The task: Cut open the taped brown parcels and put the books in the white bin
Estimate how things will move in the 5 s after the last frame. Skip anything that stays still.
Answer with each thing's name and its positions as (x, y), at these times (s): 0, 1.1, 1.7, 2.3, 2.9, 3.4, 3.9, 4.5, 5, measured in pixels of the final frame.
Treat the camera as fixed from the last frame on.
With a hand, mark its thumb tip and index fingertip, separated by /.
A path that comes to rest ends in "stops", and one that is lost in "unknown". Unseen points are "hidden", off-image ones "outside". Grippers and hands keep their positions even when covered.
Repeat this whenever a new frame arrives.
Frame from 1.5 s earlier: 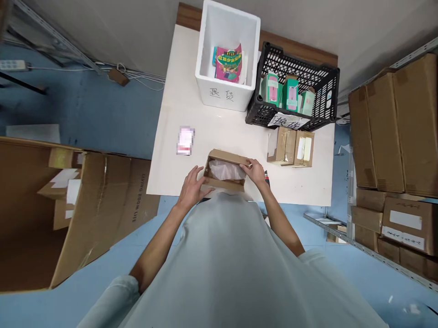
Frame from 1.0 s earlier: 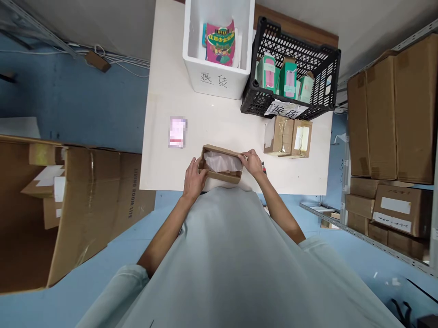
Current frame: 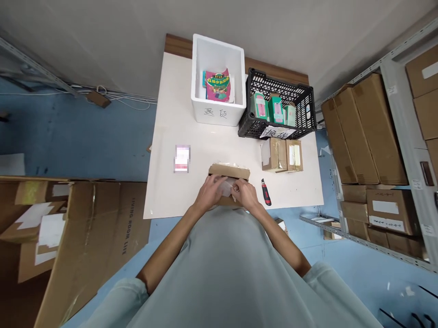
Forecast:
open brown cardboard box: (229, 180) (229, 180) (229, 180) (234, 177) (230, 183) (230, 186) (229, 183) (232, 179) (236, 187)
white wrapping paper: (228, 187) (244, 165) (241, 143) (234, 149) stops
small orange picture book: hidden (239, 180) (239, 180) (239, 180) (240, 179) (239, 183) (239, 182) (257, 175) (284, 170)
left hand: (221, 189)/(227, 180) (237, 171)/(242, 160) (239, 144)/(234, 139) (218, 184)/(218, 180) (222, 192)/(221, 183) (225, 188)/(218, 181) (228, 186)/(218, 181) (225, 183)/(223, 185) (242, 183)/(249, 180)
right hand: (233, 187)/(232, 189) (254, 165)/(251, 163) (248, 146)/(243, 142) (249, 169)/(249, 165) (240, 196)/(246, 187) (241, 201)/(242, 179) (239, 200)/(242, 174) (243, 188)/(244, 179) (263, 168)/(259, 172)

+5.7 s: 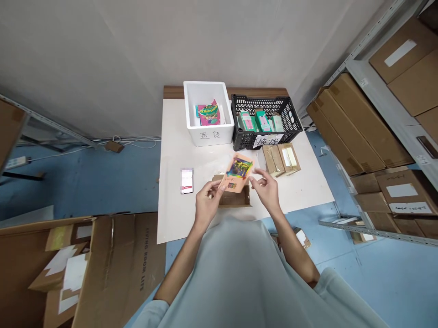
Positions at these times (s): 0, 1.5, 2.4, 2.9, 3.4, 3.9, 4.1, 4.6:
small orange picture book: (237, 173) (239, 176) (247, 184) (244, 178) (245, 186) (243, 188) (242, 193) (239, 191)
left hand: (225, 185)/(224, 181) (238, 188)/(233, 188) (242, 198)/(238, 191) (251, 201)/(247, 193) (239, 199)/(232, 187) (242, 202)/(237, 190) (237, 202)/(235, 203) (237, 202)/(227, 203)
right hand: (250, 176)/(252, 170) (250, 178)/(251, 175) (262, 191)/(257, 186) (249, 200)/(245, 189) (264, 197)/(253, 192) (262, 198)/(253, 191) (261, 198)/(254, 195) (256, 197)/(250, 190)

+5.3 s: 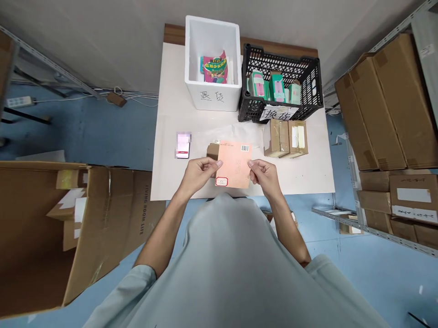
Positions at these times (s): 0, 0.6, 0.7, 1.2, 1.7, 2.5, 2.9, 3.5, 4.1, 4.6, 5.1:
open brown cardboard box: (214, 155) (214, 155) (214, 155) (214, 155) (214, 155) (214, 155) (214, 155) (214, 155) (214, 155) (214, 155) (225, 163)
white wrapping paper: (228, 134) (228, 134) (228, 134) (228, 134) (228, 134) (226, 141) (226, 129) (237, 113) (226, 164) (223, 168) (220, 165)
small orange picture book: (233, 164) (232, 173) (231, 172) (228, 142) (221, 68) stops
left hand: (227, 164)/(218, 172) (223, 155)/(221, 160) (224, 156)/(220, 152) (217, 131)/(214, 115) (207, 103)/(207, 94) (209, 148)/(209, 140) (212, 128)/(210, 129) (226, 126)/(224, 128) (217, 169)/(222, 164) (215, 171)/(222, 166) (203, 164)/(204, 159)
right hand: (248, 159)/(249, 171) (247, 160)/(241, 164) (241, 163)/(240, 163) (236, 117)/(237, 115) (245, 114)/(246, 117) (245, 147)/(244, 148) (240, 132)/(241, 136) (229, 130)/(227, 135) (234, 166)/(229, 159) (227, 168)/(226, 168) (245, 164)/(246, 163)

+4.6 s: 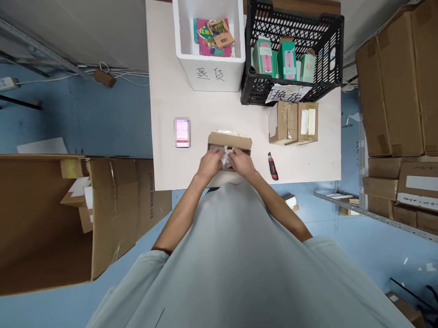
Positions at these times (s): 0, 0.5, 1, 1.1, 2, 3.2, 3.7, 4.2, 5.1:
open brown cardboard box: (229, 153) (228, 154) (228, 152) (227, 153) (308, 199) (294, 204) stops
long taped brown parcel: (283, 123) (283, 123) (283, 123) (283, 123) (283, 123) (283, 123) (284, 123) (268, 137) (242, 161)
left hand: (217, 161)/(225, 155) (205, 156)/(205, 150) (206, 154)/(208, 159) (205, 154)/(208, 160) (310, 200)/(303, 194) (307, 192)/(299, 186) (267, 168)/(261, 163) (233, 151)/(234, 147) (229, 173)/(223, 161)
right hand: (230, 158)/(229, 158) (249, 154)/(250, 152) (243, 160)/(245, 163) (245, 161)/(245, 164) (343, 237)/(322, 233) (329, 199)/(321, 195) (286, 137)/(281, 144) unknown

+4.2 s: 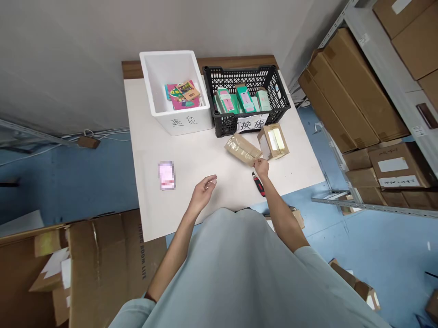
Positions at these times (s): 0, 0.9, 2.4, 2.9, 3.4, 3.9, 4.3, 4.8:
long taped brown parcel: (248, 159) (230, 187) (225, 181) (226, 186) (227, 185) (229, 190) (228, 184) (236, 181)
left hand: (216, 181)/(217, 176) (219, 202)/(212, 192) (214, 201)/(210, 196) (212, 197)/(209, 190) (216, 202)/(210, 192) (211, 194)/(210, 191) (214, 199)/(210, 194) (231, 202)/(228, 191)

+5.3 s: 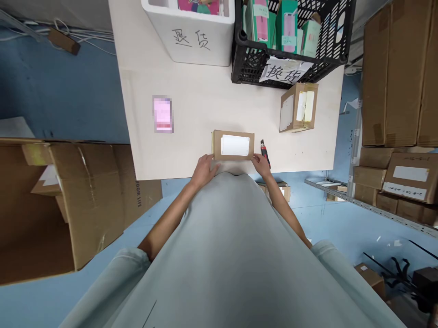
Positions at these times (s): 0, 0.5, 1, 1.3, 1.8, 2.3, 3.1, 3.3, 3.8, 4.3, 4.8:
long taped brown parcel: (233, 146) (216, 147) (218, 148) (231, 147) (231, 134) (224, 148) stops
squat taped brown parcel with white labels: (299, 108) (299, 108) (299, 108) (299, 108) (299, 108) (299, 108) (299, 108) (299, 107) (275, 101) (271, 100) (271, 100)
red and black utility knife: (265, 153) (265, 153) (265, 153) (265, 153) (265, 153) (265, 153) (265, 153) (265, 153) (265, 153) (263, 151) (257, 146)
left hand: (220, 165)/(218, 154) (198, 157)/(198, 158) (200, 159)/(199, 157) (215, 160)/(212, 157) (211, 140)/(209, 134) (204, 150)/(203, 146) (284, 138)/(280, 126) (297, 135)/(291, 122) (275, 128)/(260, 117) (221, 137)/(210, 128) (206, 150)/(208, 145)
right hand: (250, 157)/(248, 155) (225, 167)/(224, 163) (234, 163)/(232, 162) (246, 160)/(246, 158) (250, 138)/(251, 135) (242, 148)/(243, 146) (302, 132)/(306, 129) (304, 124)/(302, 120) (277, 124)/(276, 116) (260, 159)/(262, 154) (254, 148)/(254, 150)

